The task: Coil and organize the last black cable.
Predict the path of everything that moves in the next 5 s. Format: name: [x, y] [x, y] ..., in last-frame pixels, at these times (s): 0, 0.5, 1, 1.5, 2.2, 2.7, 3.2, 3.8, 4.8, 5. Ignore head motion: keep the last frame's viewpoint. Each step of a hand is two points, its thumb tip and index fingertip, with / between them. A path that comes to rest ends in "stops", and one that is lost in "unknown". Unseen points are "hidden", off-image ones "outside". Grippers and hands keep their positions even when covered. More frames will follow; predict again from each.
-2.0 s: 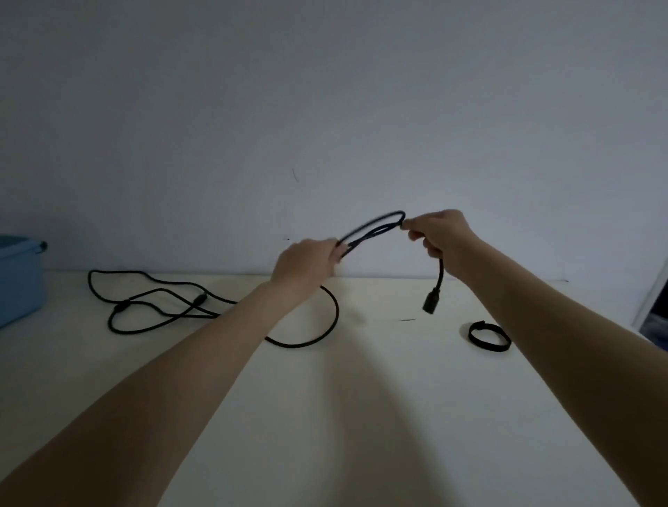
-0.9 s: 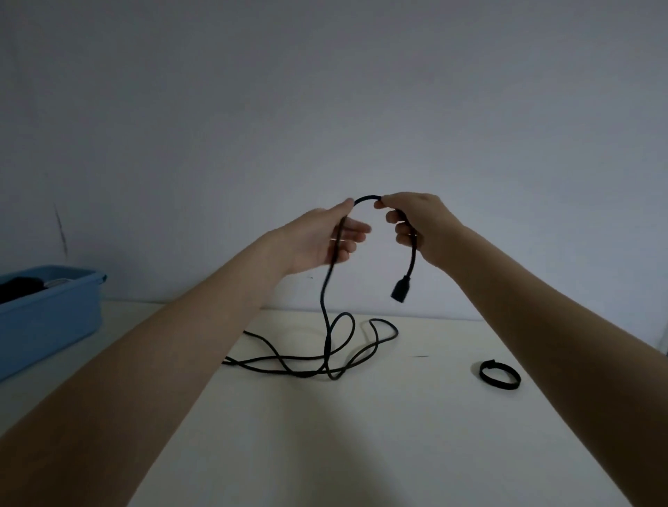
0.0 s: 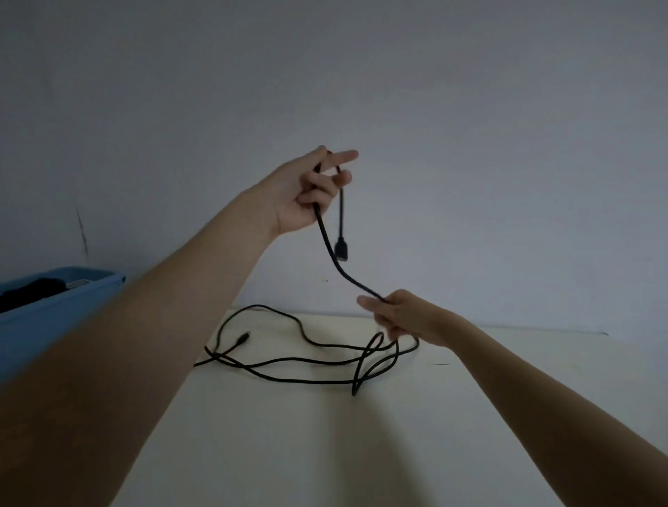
long black USB cable: [350, 324] [361, 338] [361, 330] [339, 325] [351, 323] [362, 323] [354, 324] [330, 303] [333, 288] [340, 315]
left hand: [332, 155]/[360, 164] [373, 259]/[388, 279] [332, 227]/[348, 239] [335, 189]/[360, 192] [325, 264]/[331, 273] [304, 226]/[334, 236] [341, 209]/[371, 219] [334, 240]/[360, 262] [338, 193]/[369, 201] [362, 255]/[390, 275]
right hand: [354, 296]/[385, 320] [370, 261]/[363, 260] [336, 278]/[326, 270] [319, 317]/[349, 339] [350, 236]/[366, 238] [341, 245]/[336, 255] [346, 295]/[383, 315] [354, 243]/[388, 251] [322, 329]/[354, 337] [347, 284]/[361, 288]

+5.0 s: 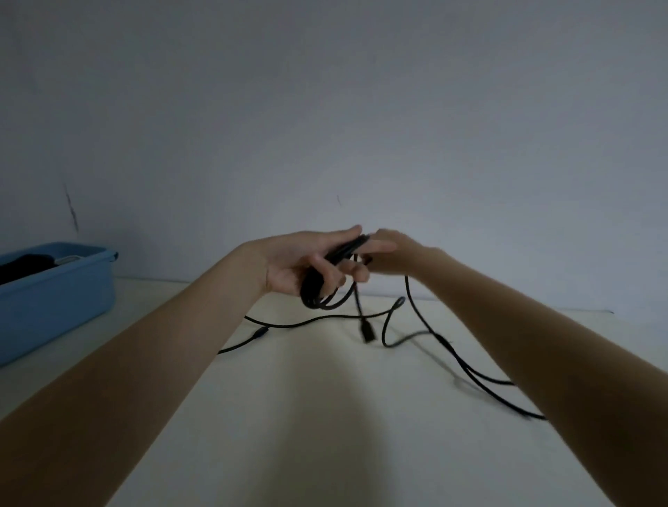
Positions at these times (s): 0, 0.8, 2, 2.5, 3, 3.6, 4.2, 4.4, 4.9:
long black USB cable: [344, 293] [283, 257] [323, 265] [338, 271] [331, 270] [319, 297] [300, 264] [284, 250] [295, 237]
left hand: [370, 228]/[399, 250] [235, 208]/[252, 221] [332, 167]/[384, 210] [372, 193]/[392, 225] [354, 191]/[372, 219] [364, 256]/[377, 292] [306, 235]/[319, 256] [255, 206]/[262, 226] [291, 169]/[308, 169]
right hand: [351, 261]/[365, 265] [329, 186]/[327, 208] [322, 245]/[312, 263] unknown

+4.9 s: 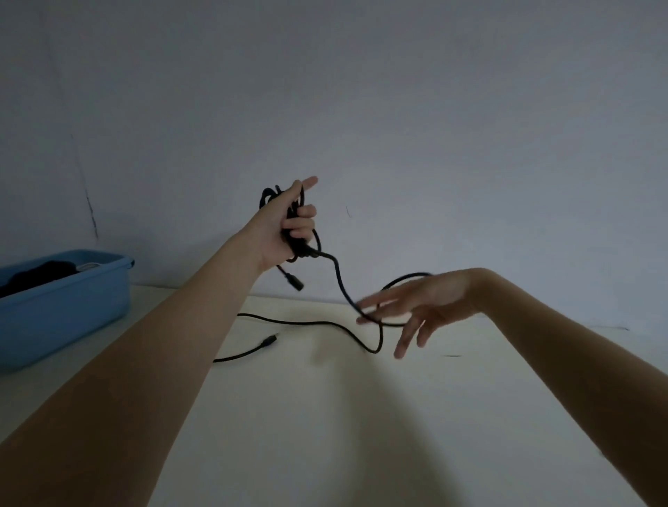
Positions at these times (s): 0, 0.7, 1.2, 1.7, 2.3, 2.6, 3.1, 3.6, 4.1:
long black USB cable: [305, 249] [314, 262] [347, 303] [356, 304] [333, 271] [322, 252] [331, 314] [325, 278] [308, 233]
left hand: [302, 183]/[318, 183] [346, 193]/[348, 198] [381, 274]/[396, 300] [387, 271]/[384, 288] [341, 208]/[339, 227] [338, 176]/[338, 198] [376, 305]/[369, 345] [334, 231]/[355, 253] [306, 180]/[332, 183]
right hand: [380, 315]/[357, 311] [322, 276]/[339, 310] [366, 272]/[342, 234] [366, 258]/[359, 249] [351, 252]/[347, 266] [338, 270]/[371, 299] [355, 272]/[357, 280] [335, 278]/[347, 298] [331, 276]/[342, 308]

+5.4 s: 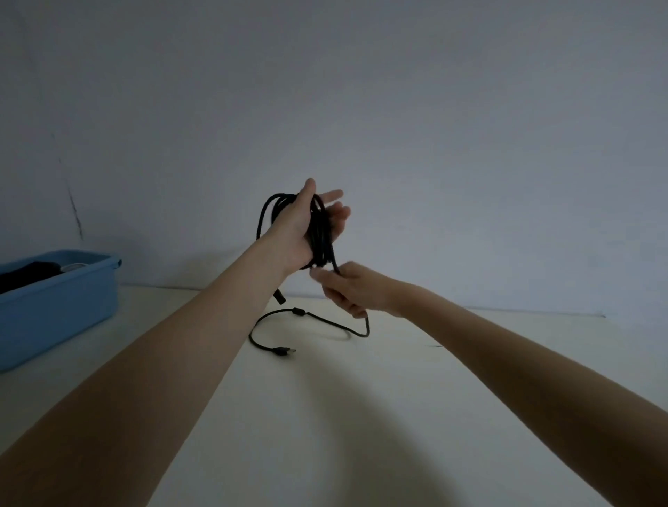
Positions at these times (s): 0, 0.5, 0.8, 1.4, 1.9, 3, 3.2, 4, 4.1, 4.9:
long black USB cable: [310, 238] [326, 296] [302, 296] [313, 234] [342, 261] [366, 250] [379, 246] [390, 229] [383, 232] [374, 234]
left hand: [313, 181]/[346, 193] [367, 251]/[374, 297] [330, 264]/[336, 288] [309, 179]/[343, 189] [371, 215]/[378, 236] [364, 233]/[362, 237] [380, 228]/[374, 238] [390, 239]/[396, 253] [378, 236]/[383, 249] [369, 235]/[361, 239]
right hand: [308, 272]/[342, 295] [360, 274]/[375, 274] [370, 217]/[388, 221] [318, 274]/[320, 303] [369, 218]/[322, 236] [373, 233]/[371, 240] [386, 237]/[385, 246] [407, 220]/[402, 228] [398, 229]/[395, 234] [373, 267]/[366, 270]

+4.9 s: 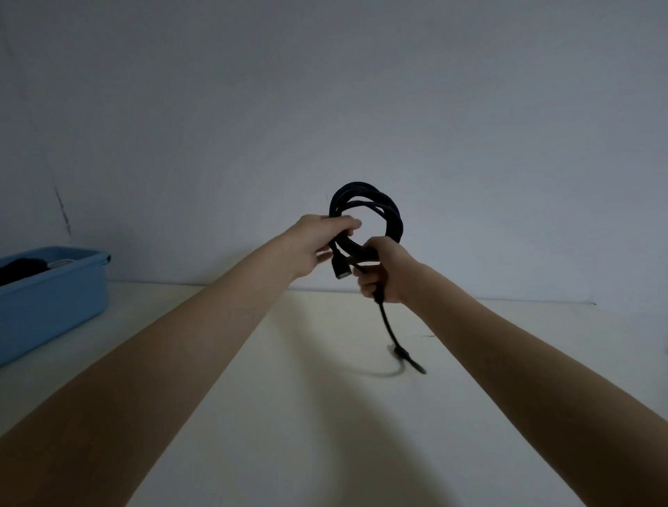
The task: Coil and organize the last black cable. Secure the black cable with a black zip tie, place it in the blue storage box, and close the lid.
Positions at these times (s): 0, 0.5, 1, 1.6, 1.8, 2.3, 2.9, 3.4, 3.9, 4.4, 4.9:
long black USB cable: [365, 225] [348, 235] [329, 239] [314, 240] [331, 222] [351, 234] [374, 262] [368, 242] [392, 252] [461, 317] [469, 347]
left hand: [360, 226]/[352, 230] [351, 255]/[353, 261] [349, 256]/[368, 263] [303, 206]/[291, 211] [312, 194]/[305, 202] [343, 232]/[341, 233] [366, 233]/[367, 218] [353, 218]/[339, 213] [378, 245]/[360, 214] [448, 304]/[447, 305] [474, 322]/[468, 332]
right hand: [365, 258]/[358, 261] [373, 230]/[370, 241] [343, 206]/[344, 219] [335, 227]/[331, 247] [327, 229]/[323, 238] [354, 218]/[360, 223] [377, 247]/[378, 250] [376, 253]/[379, 254] [405, 244]/[405, 246] [443, 294]/[458, 286] [548, 391]/[587, 394]

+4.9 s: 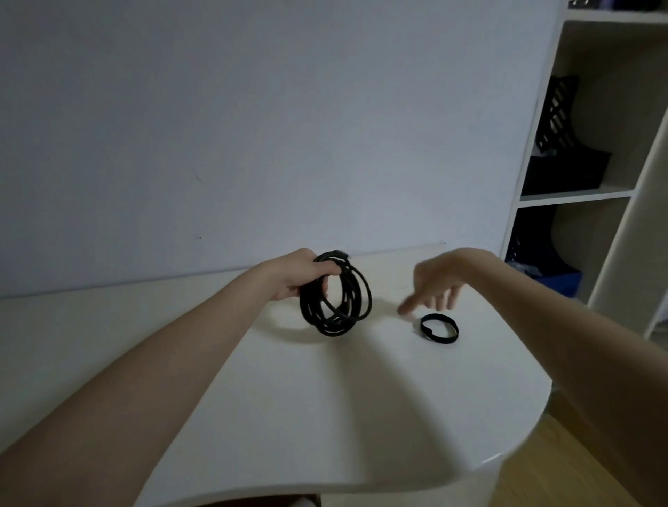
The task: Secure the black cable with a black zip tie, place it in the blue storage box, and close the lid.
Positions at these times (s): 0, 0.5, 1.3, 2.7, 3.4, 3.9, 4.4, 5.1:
long black USB cable: [335, 294] [291, 271] [283, 288] [290, 303] [300, 294] [302, 294] [312, 290] [282, 274]
black strap cable tie: [439, 328] [369, 307] [296, 248] [301, 243] [314, 230] [311, 222] [327, 259] [288, 247]
left hand: [338, 272]/[332, 280] [281, 255]/[285, 262] [298, 254]/[283, 268] [299, 282]/[298, 274] [309, 257]/[307, 259] [307, 264]/[308, 259] [316, 256]/[319, 256] [275, 244]/[279, 248]
right hand: [397, 315]/[424, 310] [335, 282]/[344, 290] [292, 237]/[287, 253] [297, 244]/[297, 252] [312, 232]/[312, 237] [309, 226]/[310, 236] [319, 261]/[316, 266] [288, 282]/[275, 231]

